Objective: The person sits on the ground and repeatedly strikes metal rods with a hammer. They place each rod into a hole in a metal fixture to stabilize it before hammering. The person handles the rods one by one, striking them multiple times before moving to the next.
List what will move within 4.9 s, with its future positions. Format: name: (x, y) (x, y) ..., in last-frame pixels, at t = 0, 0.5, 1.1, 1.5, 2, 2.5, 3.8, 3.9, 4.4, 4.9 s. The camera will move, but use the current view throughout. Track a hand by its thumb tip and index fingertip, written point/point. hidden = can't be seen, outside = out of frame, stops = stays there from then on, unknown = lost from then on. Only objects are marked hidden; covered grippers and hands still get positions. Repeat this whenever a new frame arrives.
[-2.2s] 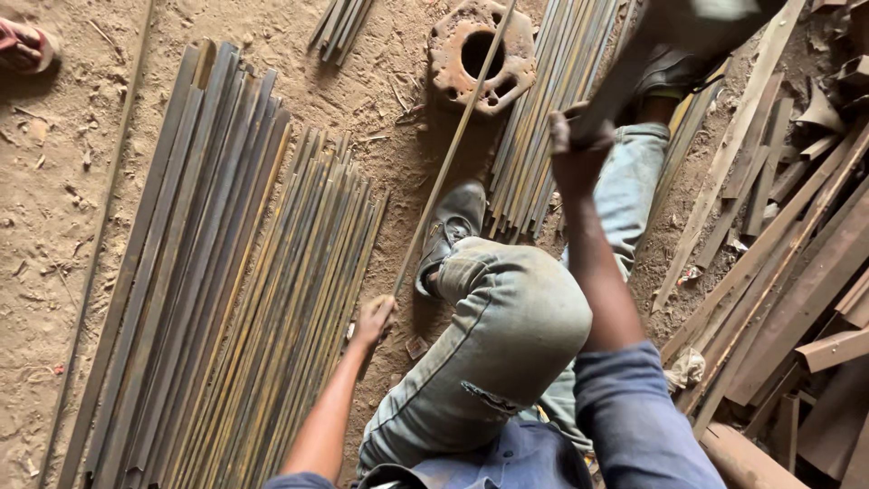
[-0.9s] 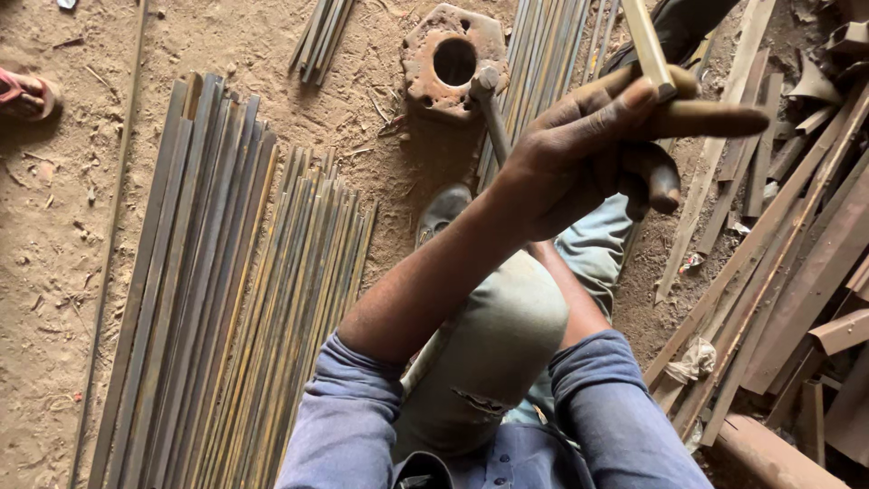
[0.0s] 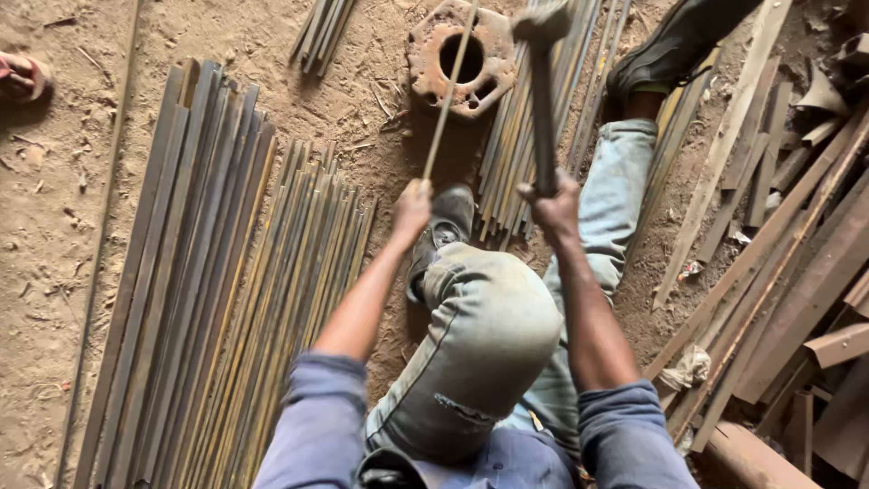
hammer: (542, 88) (501, 84) (517, 151) (506, 137) (507, 133) (536, 159) (503, 176) (503, 176) (502, 187) (480, 169)
thin square metal rod: (451, 88) (465, 65) (520, 74) (672, 29) (712, 22) (557, 77) (705, 70) hidden hidden hidden
small bundle of metal rods: (322, 34) (322, 34) (322, 34) (322, 34) (322, 34) (322, 34) (322, 34) (322, 34) (354, 14) (316, 29)
left hand: (425, 184)/(428, 194) (453, 131)/(448, 139) (497, 143)/(519, 159) (663, 78)/(704, 96) (686, 74)/(737, 79) (529, 138)/(547, 121) (428, 120)/(420, 117) (393, 116)/(381, 117) (349, 80)/(330, 54) (329, 71)/(294, 31)
right hand: (522, 185)/(534, 183) (516, 160)/(520, 147) (514, 208)/(520, 187) (522, 194)/(538, 183) (519, 201)/(534, 189) (507, 220)/(514, 205) (659, 166)/(654, 178) (671, 158)/(686, 161) (506, 212)/(509, 192) (483, 230)/(479, 204)

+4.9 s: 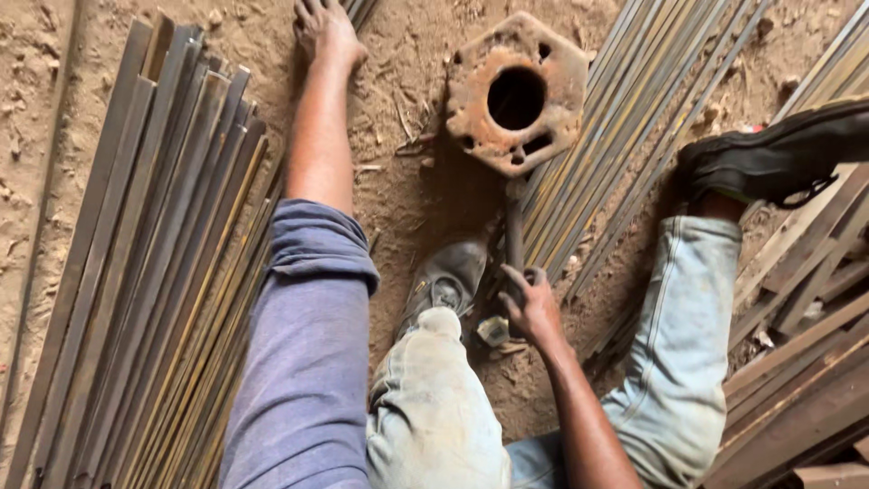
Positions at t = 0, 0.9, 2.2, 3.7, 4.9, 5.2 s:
hammer: (515, 238) (510, 239) (510, 250) (516, 266) (518, 274) (588, 246)
small bundle of metal rods: (353, 11) outside (428, 215) (420, 248) stops
thin square metal rod: hidden hidden hidden (465, 120) (596, 200) (509, 103)
left hand: (361, 54)/outside (353, 69)/(346, 39) (366, 234)/(365, 225) (402, 221)/(395, 233) (543, 239)/(570, 257) (454, 196)/(456, 218)
right hand: (500, 297)/(504, 265) (493, 293)/(502, 265) (499, 293)/(496, 259) (497, 303)/(516, 274) (516, 293)/(503, 299) (575, 307)/(552, 300)

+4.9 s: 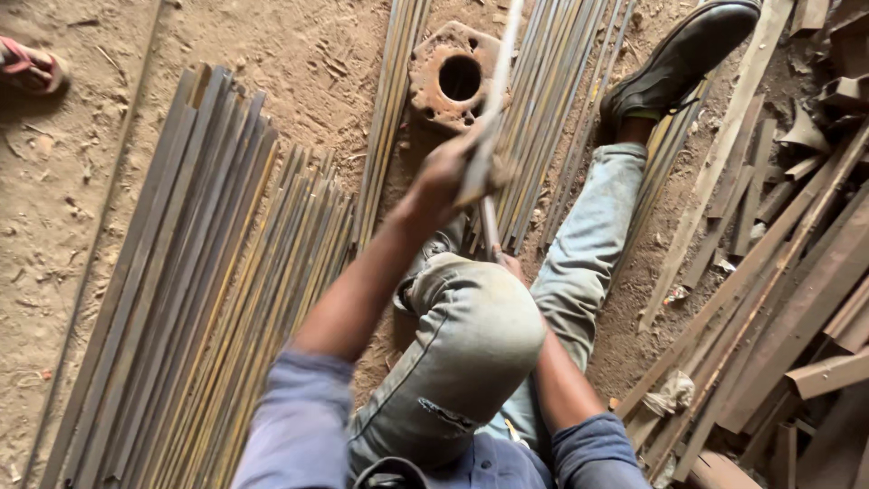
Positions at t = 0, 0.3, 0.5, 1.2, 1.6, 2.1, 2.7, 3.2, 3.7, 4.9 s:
hammer: (489, 224) (526, 159) (614, 103) (599, 50) (508, 137) (505, 112) (511, 160) (574, 85) (524, 118) (500, 125)
thin square metal rod: (500, 88) (450, 91) (462, 79) (456, 107) (453, 119) (554, 84) (498, 110) (446, 122) (442, 144) (626, 167)
left hand: (473, 128)/(498, 142) (424, 173)/(431, 195) (440, 148)/(444, 168) (424, 204)/(426, 223) (420, 229)/(422, 244) (542, 108)/(576, 130) (504, 71)/(512, 90) (405, 238)/(404, 254) (396, 282)/(396, 285) (572, 54)/(617, 99)
right hand: (494, 247)/(486, 259) (534, 221)/(517, 228) (584, 185)/(551, 170) (561, 113)/(551, 107) (514, 182)/(520, 182) (507, 207)/(517, 202) (515, 200)/(509, 217) (563, 162)/(544, 168) (521, 166)/(520, 189) (511, 200)/(523, 204)

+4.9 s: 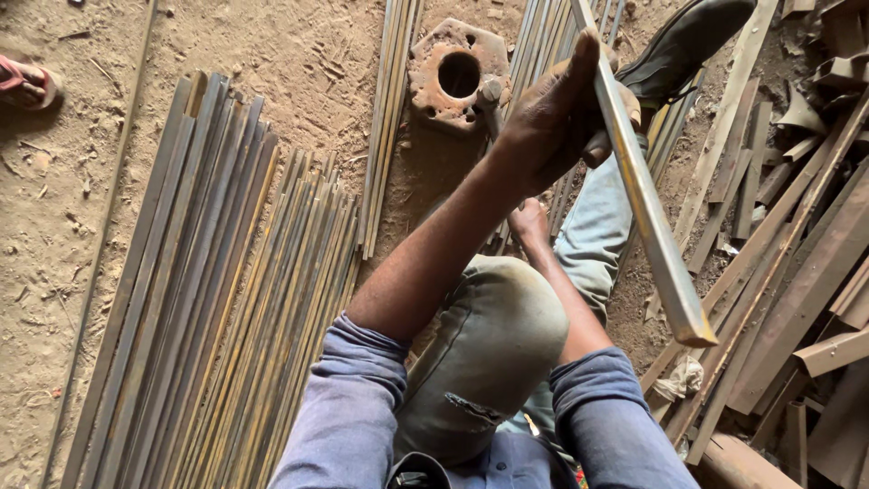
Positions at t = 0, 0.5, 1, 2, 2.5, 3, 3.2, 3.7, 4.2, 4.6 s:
hammer: (494, 122) (506, 149) (588, 62) (521, 128) (523, 142) (516, 140) (523, 143) (507, 114) (520, 153) (566, 89)
thin square metal rod: (627, 149) (466, 98) (445, 116) (420, 147) (324, 7) (429, 84) (475, 117) (607, 159) (468, 75) (438, 123)
left hand: (575, 41)/(617, 85) (477, 98)/(466, 121) (396, 224)/(393, 231) (356, 298)/(356, 304) outside unknown
right hand: (506, 195)/(518, 199) (513, 188)/(510, 216) (559, 136)/(544, 137) (527, 169)/(524, 195) (531, 178)/(532, 199) (529, 178)/(531, 198) (531, 178)/(530, 202) (524, 190)/(529, 196) (529, 187)/(528, 218) (563, 160)/(544, 171)

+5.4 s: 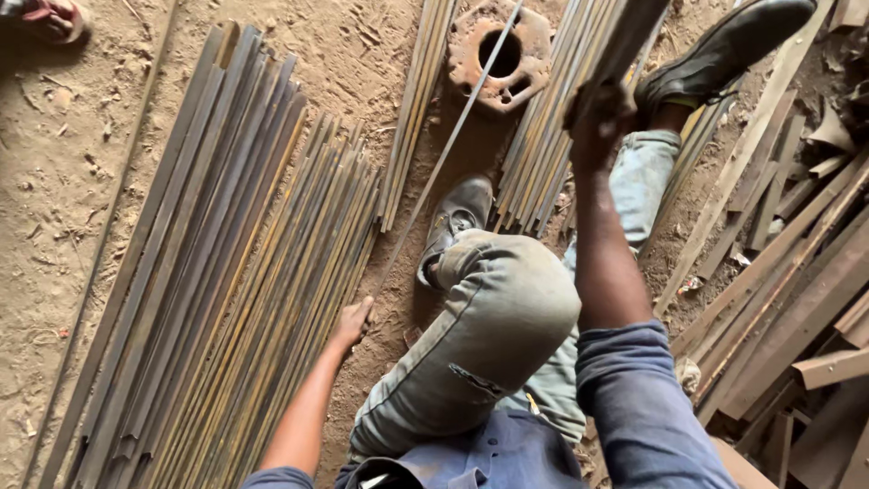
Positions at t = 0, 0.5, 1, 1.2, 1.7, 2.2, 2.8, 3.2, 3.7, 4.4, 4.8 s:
hammer: (629, 41) (556, 119) (557, 133) (554, 102) (551, 106) (560, 165) (578, 101) (557, 65) (599, 57) (639, 41) (566, 121)
thin square metal rod: (445, 152) (453, 140) (491, 110) (581, 123) (734, 101) (628, 91) (457, 106) (435, 155) (425, 178) (414, 195) (419, 179)
left hand: (372, 294)/(373, 318) (376, 286)/(378, 302) (469, 171)/(473, 178) (562, 143)/(592, 115) (710, 57)/(750, 89) (623, 34)/(643, 66) (393, 233)/(394, 236) (349, 308)/(350, 306) (331, 344)/(334, 367) (316, 356)/(313, 363) (329, 332)/(326, 330)
right hand: (601, 98)/(578, 105) (556, 152)/(549, 178) (550, 170)/(544, 192) (548, 172)/(547, 190) (536, 184)/(547, 175) (550, 177)/(544, 202) (573, 163)/(558, 182) (552, 124)/(542, 136) (575, 110)/(561, 121) (609, 78)/(593, 81) (558, 151)/(548, 174)

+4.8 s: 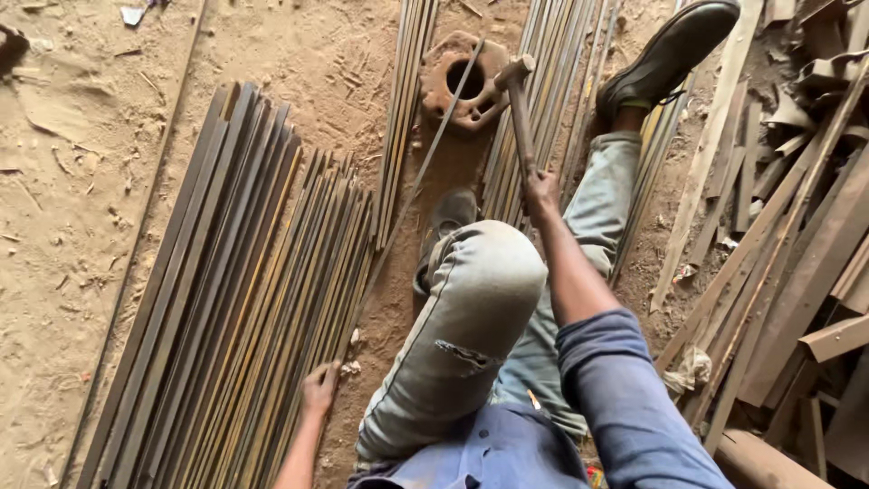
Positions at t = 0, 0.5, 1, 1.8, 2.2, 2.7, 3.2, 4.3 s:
hammer: (521, 122) (503, 86) (563, 163) (595, 178) stops
thin square metal rod: (407, 201) (400, 207) (434, 128) (452, 78) (461, 85) (433, 116) (413, 155) (370, 130)
dark smartphone: hidden hidden hidden outside outside (613, 353) hidden (577, 381)
left hand: (339, 356)/(337, 356) (322, 379)/(317, 364) (382, 267)/(371, 248) (407, 192)/(404, 185) (410, 200)/(406, 192) (400, 199)/(394, 192) (401, 191)/(398, 185) (357, 164)/(357, 160)
right hand: (531, 155)/(527, 178) (522, 128)/(524, 140) (582, 179)/(591, 188) outside outside (597, 383)/(631, 347) (584, 218)/(607, 195) (594, 358)/(592, 380)

